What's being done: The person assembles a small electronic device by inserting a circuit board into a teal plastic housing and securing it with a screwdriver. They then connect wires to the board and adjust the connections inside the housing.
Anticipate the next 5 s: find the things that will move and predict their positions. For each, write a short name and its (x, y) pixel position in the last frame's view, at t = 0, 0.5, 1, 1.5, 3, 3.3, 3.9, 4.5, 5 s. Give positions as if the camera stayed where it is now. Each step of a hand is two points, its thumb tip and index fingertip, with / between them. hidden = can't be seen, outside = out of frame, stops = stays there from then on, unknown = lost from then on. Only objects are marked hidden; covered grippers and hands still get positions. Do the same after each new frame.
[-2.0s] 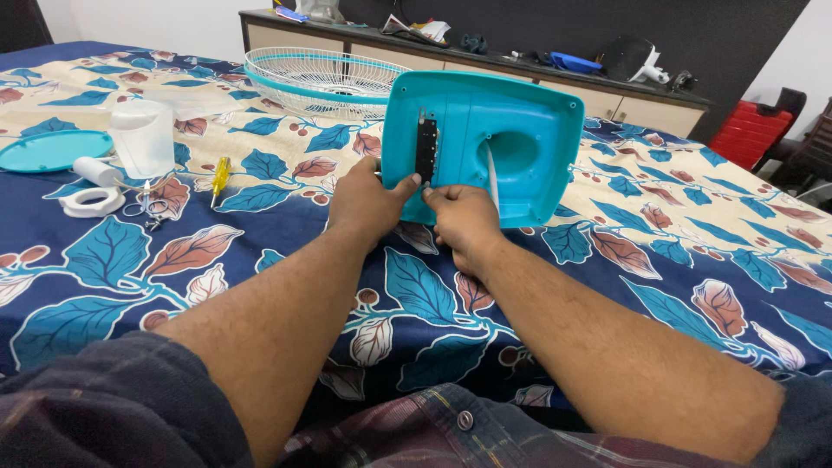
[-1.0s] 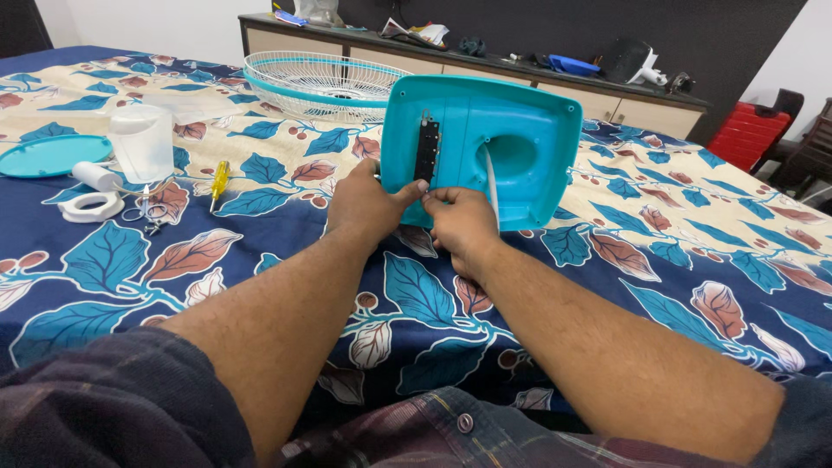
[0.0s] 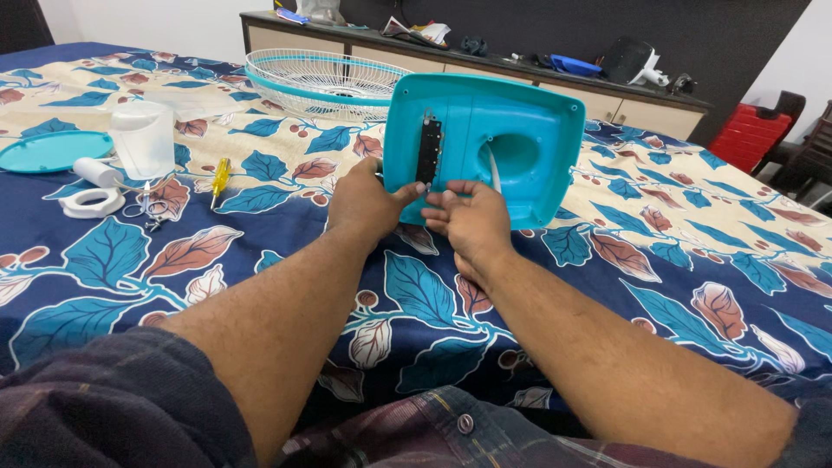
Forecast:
yellow screwdriver: (220, 178) (220, 178) (220, 178) (220, 178) (220, 178) (220, 178) (310, 214) (398, 249) (438, 256)
left hand: (423, 189)/(392, 176) (425, 189)/(393, 174) (424, 190)/(391, 178) (424, 188)/(391, 177) (415, 196)/(387, 177) (409, 201)/(388, 183) (224, 189)/(223, 180) (374, 248)/(388, 234) (410, 196)/(402, 184)
right hand: (447, 193)/(447, 189) (442, 191)/(438, 193) (432, 200)/(434, 197) (428, 196)/(427, 198) stops

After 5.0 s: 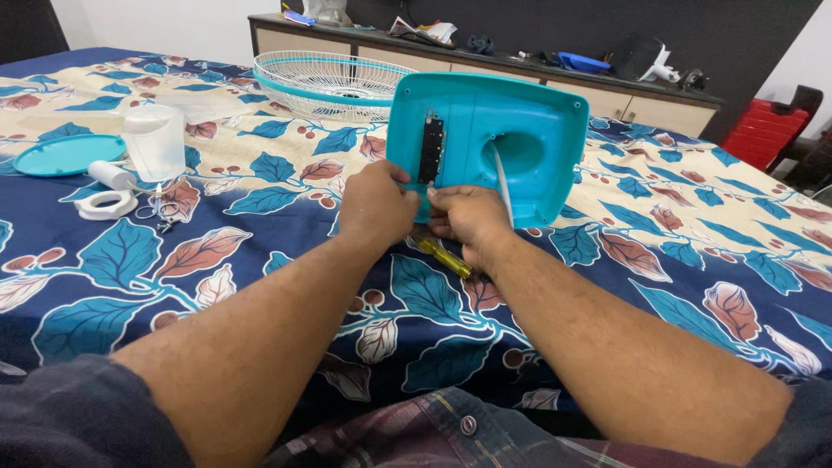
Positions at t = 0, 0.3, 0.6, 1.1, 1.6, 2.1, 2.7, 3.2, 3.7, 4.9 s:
yellow screwdriver: (442, 255) (442, 255) (442, 255) (442, 255) (480, 244) (440, 237) (440, 237) (428, 231) stops
left hand: (415, 195)/(407, 183) (423, 198)/(415, 185) (425, 195)/(416, 186) (426, 192)/(417, 186) (422, 196)/(417, 190) (423, 194)/(417, 189) (423, 193)/(416, 189) (423, 193)/(415, 187) (420, 190)/(412, 185) (390, 188)/(361, 153)
right hand: (429, 192)/(428, 199) (432, 191)/(430, 200) (434, 190)/(431, 198) (424, 209)/(429, 214) (470, 224)/(468, 239) (440, 214)/(434, 216) (442, 214)/(443, 220) (436, 217)/(417, 230) (433, 213)/(422, 225) (424, 220)/(418, 228)

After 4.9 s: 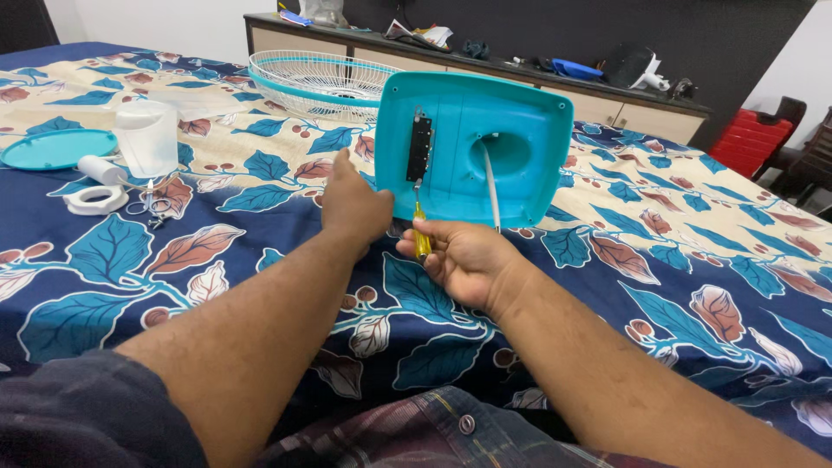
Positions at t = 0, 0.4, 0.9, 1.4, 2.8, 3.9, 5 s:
teal plastic fan base: (473, 149) (490, 154) stops
yellow screwdriver: (421, 230) (432, 236) (450, 243) (431, 231) (425, 233) stops
left hand: (387, 188)/(358, 152) (418, 209)/(398, 170) (419, 210)/(405, 183) (431, 199)/(405, 164) (423, 266)/(381, 138) (426, 269)/(391, 137) (426, 260)/(395, 139)
right hand: (420, 220)/(414, 228) (434, 224)/(422, 214) (441, 215)/(439, 229) (438, 205)/(419, 210) (432, 213)/(415, 220) (428, 217)/(413, 225) (425, 213)/(411, 224)

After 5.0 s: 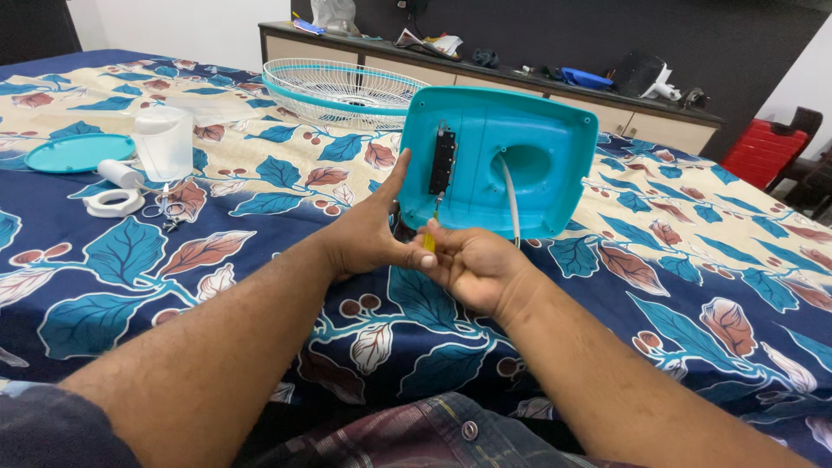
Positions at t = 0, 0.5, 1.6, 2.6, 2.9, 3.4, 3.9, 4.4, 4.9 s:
yellow screwdriver: (430, 238) (430, 239) (429, 237) (433, 235) (433, 236) (434, 238) (422, 248) (414, 181) (267, 147)
left hand: (434, 267)/(404, 148) (434, 268)/(404, 150) (428, 263)/(402, 155) (435, 261)/(403, 155) (433, 265)/(403, 157) (431, 238)/(406, 162) (390, 172)/(401, 206) (373, 154)/(373, 166) (267, 153)/(279, 157)
right hand: (433, 220)/(419, 232) (430, 218)/(422, 226) (430, 212)/(417, 226) (438, 214)/(427, 227) (438, 216)/(425, 228) (439, 216)/(426, 229) (424, 228)/(405, 243) (493, 178)/(473, 199) (556, 183)/(568, 198)

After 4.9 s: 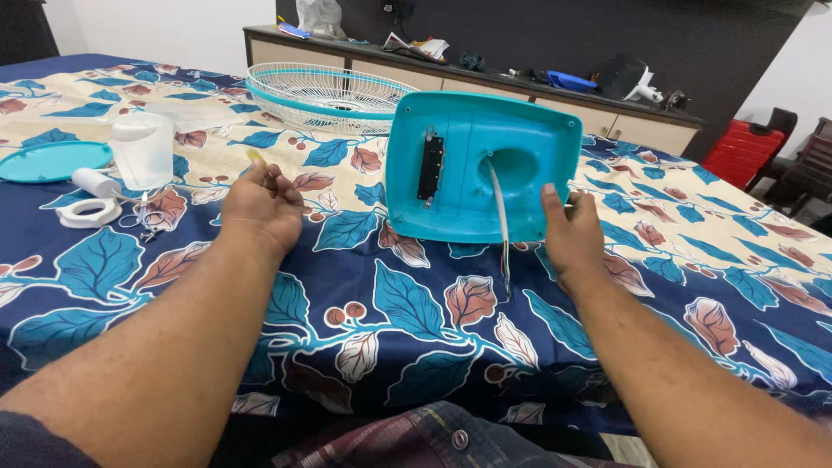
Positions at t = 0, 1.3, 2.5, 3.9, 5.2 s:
teal plastic fan base: (484, 166) (488, 170) (479, 168) (479, 167) (461, 165)
yellow screwdriver: (255, 157) (235, 178) stops
left hand: (257, 161)/(268, 165) (270, 207)/(233, 195) (438, 165)/(419, 139) (436, 136)/(429, 135) (415, 127)/(405, 129)
right hand: (545, 189)/(557, 204) (525, 221)/(532, 217) (523, 222)/(530, 215) (521, 223)/(527, 216) (509, 230)/(513, 219)

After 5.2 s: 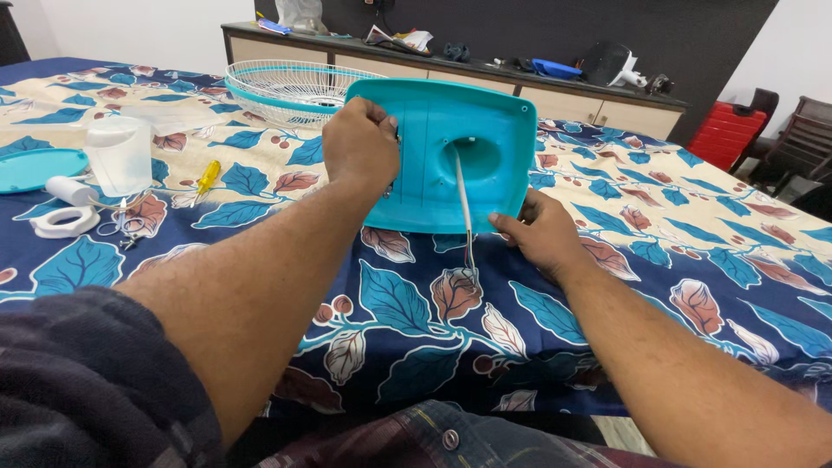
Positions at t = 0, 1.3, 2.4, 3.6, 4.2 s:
white cable with wires: (465, 208) (465, 208) (465, 208) (448, 196) (468, 190)
left hand: (391, 119)/(382, 121) (403, 156)/(378, 123) (338, 193)/(329, 200) (411, 218)/(404, 234) (383, 194)/(377, 223)
right hand: (491, 219)/(496, 208) (492, 221)/(496, 213) (493, 207)/(505, 214) (428, 225)/(432, 228) (452, 212)/(449, 221)

